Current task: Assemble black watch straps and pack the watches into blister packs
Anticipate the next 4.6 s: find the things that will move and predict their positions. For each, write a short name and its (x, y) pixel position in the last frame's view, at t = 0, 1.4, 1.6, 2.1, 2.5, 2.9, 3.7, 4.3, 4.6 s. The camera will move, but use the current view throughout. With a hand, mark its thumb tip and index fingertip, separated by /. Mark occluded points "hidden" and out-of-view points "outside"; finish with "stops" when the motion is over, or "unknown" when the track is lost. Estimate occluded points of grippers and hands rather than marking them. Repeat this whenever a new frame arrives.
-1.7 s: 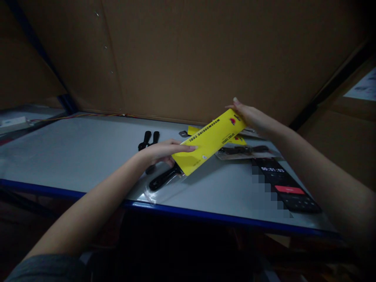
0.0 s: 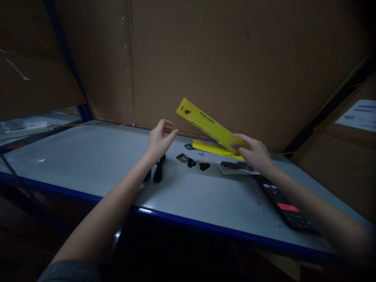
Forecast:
yellow backing card: (213, 128) (239, 154) (244, 154) stops
black two-handled strap-shaped tool: (160, 166) (164, 164) (167, 164) (177, 158) (176, 158) (178, 155) (175, 152) (186, 158) (190, 160)
small metal blade plate: (182, 158) (182, 158) (182, 158) (182, 158) hidden hidden (187, 155) (200, 150) (193, 158)
left hand: (178, 131)/(175, 127) (173, 162)/(163, 157) (174, 161)/(167, 157) (187, 151)/(185, 153) (182, 150)/(183, 152) (181, 148)/(184, 149) (177, 144)/(180, 144) (186, 147)/(191, 150) (190, 150)/(197, 152)
right hand: (233, 145)/(229, 138) (238, 150)/(225, 141) (209, 160)/(205, 156) (199, 171)/(207, 167) (200, 169)/(206, 163) (204, 153)/(204, 152) (185, 162)/(186, 157) (200, 145)/(200, 146) (192, 153)/(193, 151)

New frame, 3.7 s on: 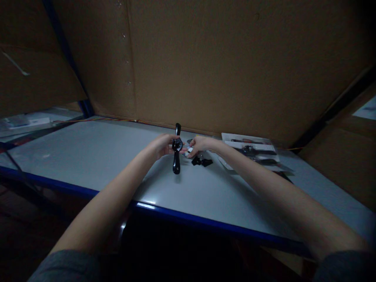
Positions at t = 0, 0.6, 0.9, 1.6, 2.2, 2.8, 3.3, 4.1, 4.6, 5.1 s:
black two-handled strap-shaped tool: (177, 147) (189, 153) (193, 156) (193, 154) (186, 153) (186, 155) (190, 159) stops
small metal blade plate: (190, 150) (204, 145) (197, 154) (194, 149) (187, 150) (188, 150) (191, 155) hidden hidden (191, 155)
small silver screw: (205, 149) (205, 149) (205, 149) (205, 149) (205, 149) (199, 149) (195, 149) (193, 156) (200, 152) (207, 148)
left hand: (180, 139)/(182, 139) (189, 142)/(194, 145) (193, 146)/(200, 147) (196, 156)/(197, 143) (188, 152)/(189, 146) (195, 155)/(191, 149) (189, 153)/(197, 150) (194, 164)/(189, 148) (194, 165)/(190, 148) (193, 162)/(189, 150)
right hand: (188, 158)/(189, 152) (204, 140)/(203, 141) (195, 148)/(196, 147) (198, 143)/(201, 143) (206, 152)/(207, 151) (203, 154)/(201, 156) (195, 148)/(197, 149) (194, 152)/(192, 151) (191, 158)/(191, 156) (208, 147)/(206, 148)

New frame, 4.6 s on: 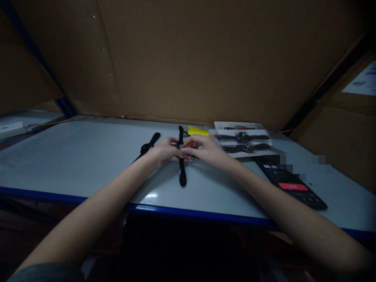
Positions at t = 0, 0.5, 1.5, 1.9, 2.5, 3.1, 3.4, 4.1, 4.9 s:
small black cap plate: (199, 154) (199, 154) (201, 142) (188, 154) (187, 153) stops
small silver screw: (193, 144) (200, 140) hidden hidden (195, 140) (188, 150) stops
left hand: (188, 158)/(182, 141) (186, 155)/(182, 143) (187, 147)/(193, 152) (192, 152)/(198, 155) (193, 158)/(193, 149) (191, 159)/(189, 147) (191, 163)/(190, 148) (192, 161)/(191, 148) (191, 161)/(188, 145)
right hand: (184, 151)/(183, 150) (200, 138)/(199, 140) (198, 148)/(200, 144) (195, 154)/(189, 153) (200, 139)/(190, 126) (191, 151)/(186, 151) (189, 152)/(186, 150) (185, 147)/(190, 148) (186, 148)/(186, 148)

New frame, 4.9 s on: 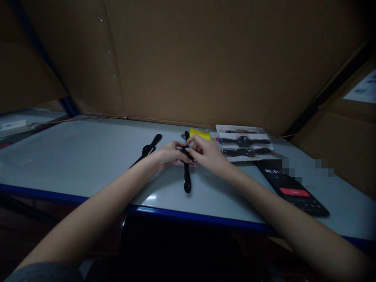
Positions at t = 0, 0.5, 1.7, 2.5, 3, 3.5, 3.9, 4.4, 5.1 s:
right hand: (188, 150)/(187, 150) (190, 155)/(193, 160) (191, 151)/(191, 159) (194, 149)/(195, 154) (189, 154)/(187, 152) (187, 148)/(192, 161) (190, 154)/(192, 151) (189, 148)/(194, 160) (187, 154)/(192, 160)

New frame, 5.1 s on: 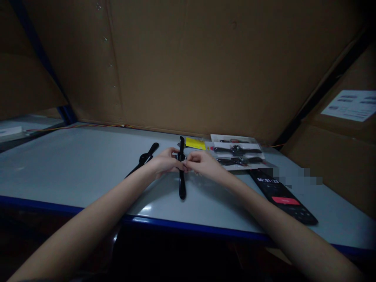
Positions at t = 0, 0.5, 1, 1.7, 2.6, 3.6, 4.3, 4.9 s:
black two-handled strap-shaped tool: (182, 165) (180, 164) (180, 165) (180, 166) (183, 165) (185, 151) (194, 157) (178, 157)
small black cap plate: hidden (182, 159) (181, 160) (182, 161) (185, 160) (186, 147) hidden hidden
clear plastic blister shell: hidden hidden hidden hidden (209, 145) (187, 149) (194, 160) (179, 156)
left hand: (186, 170)/(182, 153) (188, 165)/(180, 152) (188, 166)/(180, 153) (189, 166)/(183, 154) (182, 142)/(190, 155) (188, 156)/(187, 142) (182, 147)/(172, 127) (184, 151)/(183, 148)
right hand: (183, 163)/(188, 169) (236, 133)/(237, 132) (239, 141)/(239, 140) (243, 144)/(235, 133) (220, 148)/(199, 136) (211, 146)/(213, 123) (196, 163)/(191, 156) (189, 143)/(189, 153)

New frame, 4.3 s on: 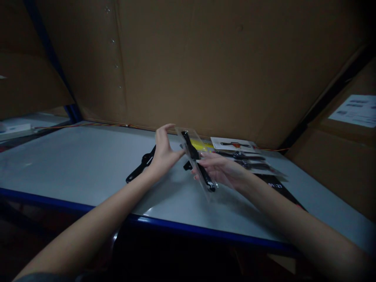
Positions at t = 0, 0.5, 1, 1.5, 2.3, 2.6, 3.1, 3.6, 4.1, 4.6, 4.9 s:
black two-handled strap-shaped tool: (196, 158) (180, 158) (178, 161) (180, 166) (169, 145) (166, 141) (168, 148) (170, 148) (174, 141) hidden hidden
clear plastic blister shell: (196, 161) (181, 157) (181, 161) (180, 169) (171, 143) (166, 138) (166, 144) (167, 145) (174, 138) hidden hidden
yellow backing card: (234, 145) (234, 145) (233, 144) (228, 149) (210, 167) (215, 171) (265, 219) (254, 219) (210, 197) (194, 174) (190, 171)
left hand: (185, 147)/(176, 128) (187, 152)/(186, 149) (186, 155)/(186, 150) (189, 163)/(191, 154) (187, 155)/(179, 147) (186, 149)/(178, 142) (172, 141)/(167, 135) (175, 143)/(169, 137) (192, 155)/(190, 146) (200, 167)/(199, 157) (196, 163)/(195, 156)
right hand: (198, 164)/(193, 157) (192, 144)/(191, 154) (230, 151)/(222, 135) unknown

